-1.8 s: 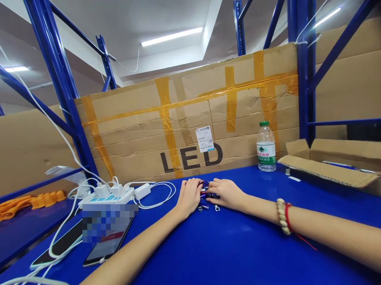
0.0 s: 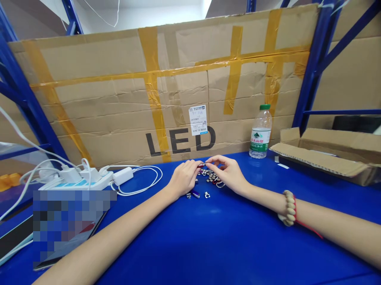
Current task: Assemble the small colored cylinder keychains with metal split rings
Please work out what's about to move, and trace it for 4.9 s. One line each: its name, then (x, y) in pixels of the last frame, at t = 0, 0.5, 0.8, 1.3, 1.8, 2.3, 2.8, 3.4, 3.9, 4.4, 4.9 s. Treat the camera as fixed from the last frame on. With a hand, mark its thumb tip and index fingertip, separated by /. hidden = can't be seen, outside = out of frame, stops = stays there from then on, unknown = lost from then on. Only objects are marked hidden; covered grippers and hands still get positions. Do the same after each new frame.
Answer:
small red metal cylinder: (199, 165) (201, 166) (202, 167) (191, 159) (186, 159) (194, 162) (197, 164) (193, 163) (188, 161) (193, 161) (191, 162)
left hand: (199, 169)/(202, 165) (200, 170)/(206, 162) (197, 170)/(205, 165) (192, 162)/(196, 158) (188, 161)/(191, 156) (194, 165)/(198, 159) (197, 168)/(201, 163) (195, 166)/(198, 160) (190, 163)/(192, 157) (195, 165)/(197, 159) (193, 164)/(196, 159)
right hand: (207, 163)/(206, 164) (207, 165)/(205, 163) (207, 169)/(206, 169) (203, 179)/(197, 178) (202, 187)/(185, 186) (199, 192)/(188, 190) (200, 190)/(190, 190) (201, 189)/(195, 190) (202, 188)/(190, 185) (201, 191)/(192, 189) (200, 191)/(196, 188)

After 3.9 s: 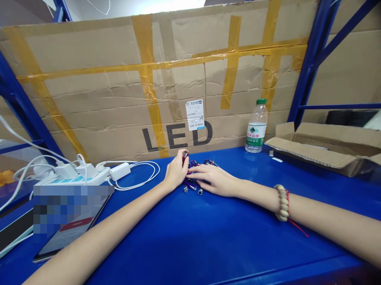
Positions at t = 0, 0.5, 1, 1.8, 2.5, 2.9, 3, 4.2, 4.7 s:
small red metal cylinder: (185, 155) (189, 156) (188, 156) (195, 161) (194, 160) (193, 161) (193, 161) (184, 154) (177, 154)
small silver metal clip: (186, 189) (186, 189) (186, 189) (186, 189) (186, 189) (186, 189) (186, 189) (186, 189) (186, 180)
left hand: (187, 158)/(189, 152) (191, 159)/(193, 153) (190, 159)/(193, 153) (197, 165)/(200, 157) (196, 163)/(198, 160) (194, 163)/(194, 161) (194, 162)/(194, 160) (186, 155)/(188, 152) (180, 153)/(182, 151)
right hand: (199, 182)/(187, 179) (197, 184)/(188, 183) (196, 184)/(192, 182) (197, 184)/(194, 183) (196, 181)/(197, 181) (197, 173)/(196, 172) (197, 173)/(194, 172) (191, 176)/(192, 179) (190, 185)/(189, 187)

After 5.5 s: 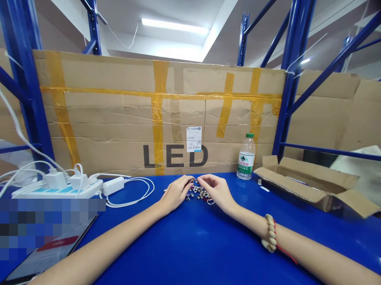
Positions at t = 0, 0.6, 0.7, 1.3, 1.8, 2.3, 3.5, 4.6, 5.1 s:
small silver metal clip: (197, 180) (198, 181) (198, 181) (196, 189) hidden hidden hidden hidden hidden
small silver metal clasp: (195, 215) (195, 215) (195, 215) (195, 215) (195, 215) (218, 213) (200, 197) (203, 183) (201, 185)
right hand: (199, 179)/(197, 181) (198, 183)/(198, 183) (199, 183)/(198, 182) (197, 192)/(197, 192) (201, 184)/(198, 183) (207, 215)/(202, 209) (199, 206)/(194, 198) (202, 185)/(201, 181) (202, 188)/(202, 181)

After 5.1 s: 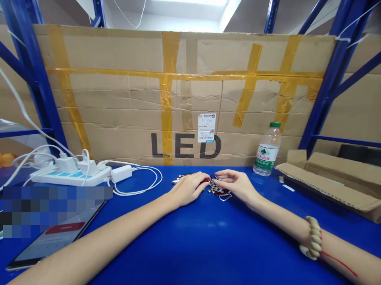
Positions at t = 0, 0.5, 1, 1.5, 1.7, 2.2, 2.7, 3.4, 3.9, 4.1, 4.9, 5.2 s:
left hand: (209, 183)/(212, 181) (210, 183)/(210, 185) (210, 185)/(209, 187) stops
right hand: (214, 181)/(214, 174) (211, 181)/(210, 178) (209, 184)/(209, 179) (208, 185)/(209, 179) (208, 186)/(208, 179) (209, 184)/(207, 178) (209, 182)/(207, 179) (208, 184)/(207, 179) (210, 181)/(210, 177) (210, 182)/(210, 177) (209, 184)/(209, 178) (211, 181)/(211, 176)

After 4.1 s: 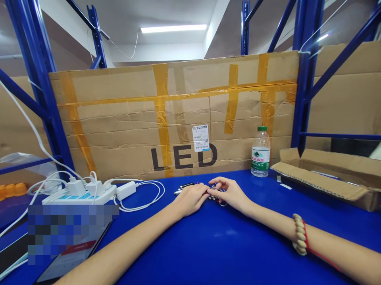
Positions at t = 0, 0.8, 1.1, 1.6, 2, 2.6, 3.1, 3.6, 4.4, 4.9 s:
right hand: (208, 190)/(209, 185) (207, 192)/(208, 186) (209, 189)/(210, 184) (208, 189)/(211, 186) (209, 187)/(210, 185) (210, 187)/(212, 183) stops

